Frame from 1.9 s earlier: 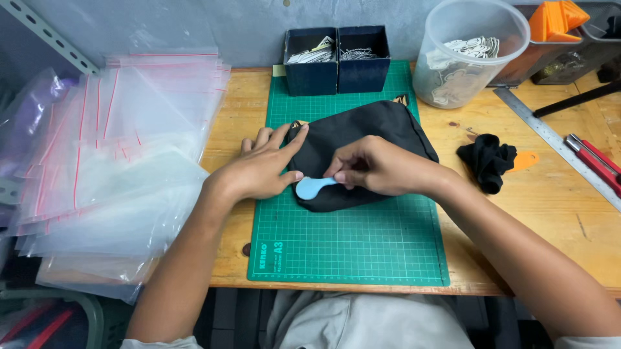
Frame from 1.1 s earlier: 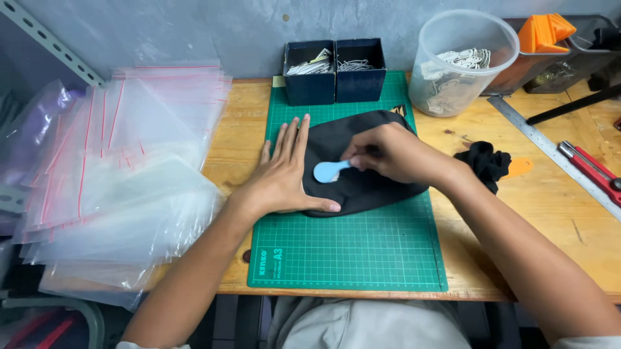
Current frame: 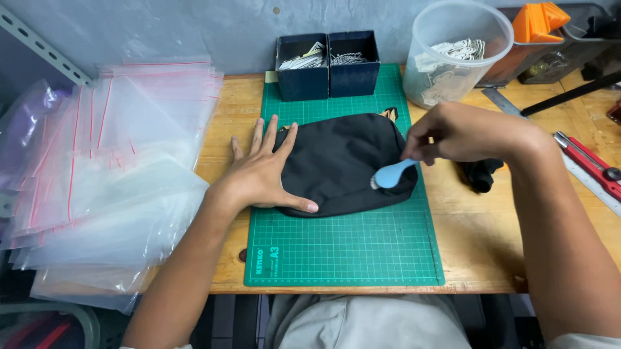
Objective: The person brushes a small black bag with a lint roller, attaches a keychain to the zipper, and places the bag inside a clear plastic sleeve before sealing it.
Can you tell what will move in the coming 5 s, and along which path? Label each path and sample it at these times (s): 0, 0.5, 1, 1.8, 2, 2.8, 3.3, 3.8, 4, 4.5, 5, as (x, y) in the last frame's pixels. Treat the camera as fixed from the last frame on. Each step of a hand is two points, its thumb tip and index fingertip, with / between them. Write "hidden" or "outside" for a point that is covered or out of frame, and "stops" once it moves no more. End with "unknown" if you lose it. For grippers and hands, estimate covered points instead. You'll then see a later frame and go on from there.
black zippered pouch: (344, 165) (327, 170) (333, 168) (337, 170) (336, 172) (327, 168) (309, 165) (306, 163) (300, 161) (292, 154) (318, 166)
light blue brush: (399, 170) (380, 130) (367, 193) (376, 96) (371, 129) (399, 119) (371, 160) (399, 121) (387, 160) (374, 143) (389, 92)
left hand: (315, 213)/(295, 124) (312, 213)/(303, 116) (338, 218)/(331, 142) (335, 218)/(342, 168) (335, 217)/(340, 169) (321, 218)/(337, 175) (368, 214)/(354, 209) (370, 202)/(360, 194) (355, 181)/(353, 180) (325, 160)/(332, 168) (305, 155)/(326, 164)
right hand: (425, 153)/(413, 168) (401, 126)/(397, 126) (379, 181)/(380, 187) (390, 99)/(387, 102) (388, 122)/(385, 123) (417, 114)/(417, 115) (387, 150)/(385, 154) (417, 114)/(419, 120) (404, 152)/(399, 157) (388, 136)/(384, 135) (407, 94)/(402, 90)

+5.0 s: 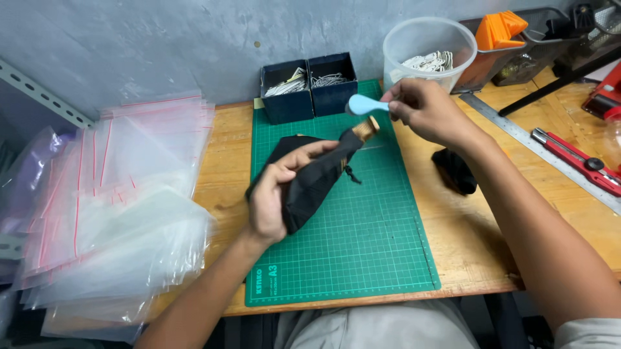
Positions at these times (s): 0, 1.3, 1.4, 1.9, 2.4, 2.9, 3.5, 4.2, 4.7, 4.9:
black zippered pouch: (306, 181) (345, 192) (344, 191) (348, 187) (347, 190) (345, 186) (338, 181) (323, 185) stops
light blue brush: (372, 105) (301, 159) (296, 167) (367, 151) (294, 164) (322, 146) (376, 130) (390, 130) (410, 141) (410, 141)
left hand: (293, 172)/(313, 179) (290, 172)/(283, 161) (291, 175)/(286, 163) (281, 176)/(281, 168) (278, 171)/(286, 169) (274, 176)/(278, 171) (303, 192)/(306, 169) (279, 163)/(275, 144) (280, 149)/(276, 147) (278, 144)/(276, 148)
right hand: (389, 104)/(383, 102) (329, 149)/(324, 145) (322, 157)/(318, 158) (394, 141)/(389, 140) (329, 154)/(327, 152) (352, 136)/(350, 138) (400, 119)/(396, 116) (402, 124)/(402, 120) (357, 145)/(348, 136) (361, 143)/(348, 136)

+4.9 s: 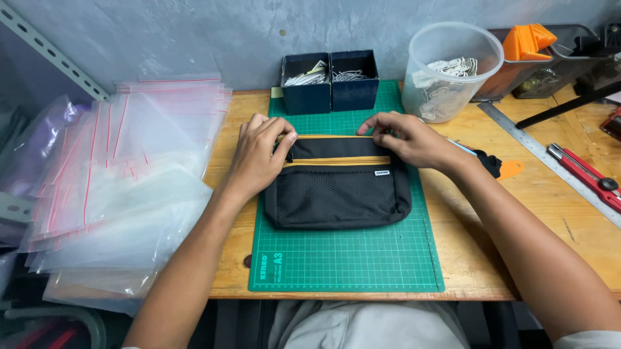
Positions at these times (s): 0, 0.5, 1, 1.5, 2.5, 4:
black zippered pouch: (338, 182) (343, 183) (339, 192) (332, 193) (333, 189) (338, 192)
thin tag string loop: hidden hidden hidden hidden (374, 53) (387, 144)
left hand: (294, 136)/(292, 139) (298, 133)/(292, 141) (334, 167)/(335, 154) (372, 174)/(368, 155) (374, 172)/(377, 150) (381, 157)/(380, 152)
right hand: (376, 142)/(363, 134) (389, 134)/(374, 125) (368, 117)/(364, 111) (347, 69)/(343, 67) (384, 17)/(385, 18) (387, 151)/(384, 134)

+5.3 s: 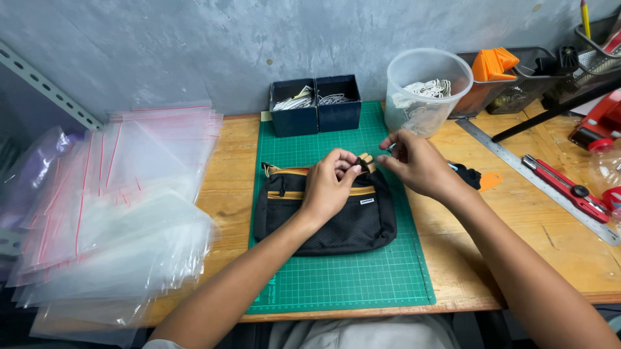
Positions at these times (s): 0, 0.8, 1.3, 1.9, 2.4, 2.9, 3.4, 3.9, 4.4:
thin tag string loop: (387, 150) (361, 163) (356, 159) (361, 166) stops
left hand: (356, 169)/(355, 162) (350, 162)/(352, 157) (353, 164)/(352, 160) (363, 173)/(357, 168) (360, 175)/(356, 170) (357, 177)/(356, 173) (356, 177)/(356, 175) (355, 172)/(353, 173) (364, 170)/(357, 163)
right hand: (381, 162)/(385, 151) (369, 164)/(363, 163) (360, 171)/(362, 167) (366, 164)/(368, 161) (366, 168)/(369, 163) (365, 167)/(368, 165) (364, 167)/(360, 163) (367, 164)/(363, 162) (367, 164)/(366, 162)

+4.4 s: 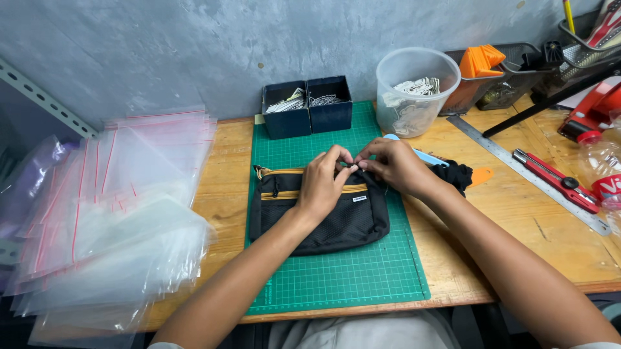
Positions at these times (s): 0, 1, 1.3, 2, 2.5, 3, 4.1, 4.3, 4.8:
thin tag string loop: (356, 169) (359, 167) (360, 166) (374, 174) (362, 167) (360, 166) stops
left hand: (357, 169)/(350, 162) (356, 169)/(355, 160) (355, 170)/(356, 158) (350, 160)/(353, 148) (351, 170)/(356, 160) (352, 172)/(359, 162) (340, 149)/(343, 147) stops
right hand: (361, 164)/(359, 162) (364, 166)/(359, 162) (365, 166)/(363, 160) (369, 166)/(366, 156) (366, 168)/(359, 156) (367, 174)/(360, 158) (375, 161)/(374, 156) (378, 160)/(378, 153) (376, 158)/(379, 154)

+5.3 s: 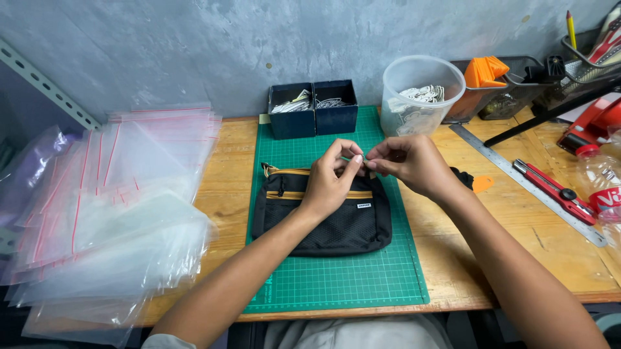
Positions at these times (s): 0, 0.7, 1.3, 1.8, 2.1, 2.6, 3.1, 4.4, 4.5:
skull-and-crossbones hang tag: hidden hidden hidden (413, 66) (387, 128) (387, 142) (382, 166) (383, 171) (383, 172)
left hand: (358, 156)/(360, 153) (375, 165)/(376, 167) (370, 160)/(375, 162) (366, 161)/(370, 159) (363, 162)/(368, 158) (362, 160)/(363, 152) (364, 163)/(363, 151) (361, 162)/(360, 147) (367, 163)/(363, 148)
right hand: (369, 167)/(367, 158) (375, 150)/(373, 144) (404, 102)/(419, 88) (416, 67)/(416, 67) (397, 126)/(396, 116) (393, 139)/(393, 133) (381, 159)/(372, 151) (383, 166)/(376, 166) (381, 167)/(376, 166)

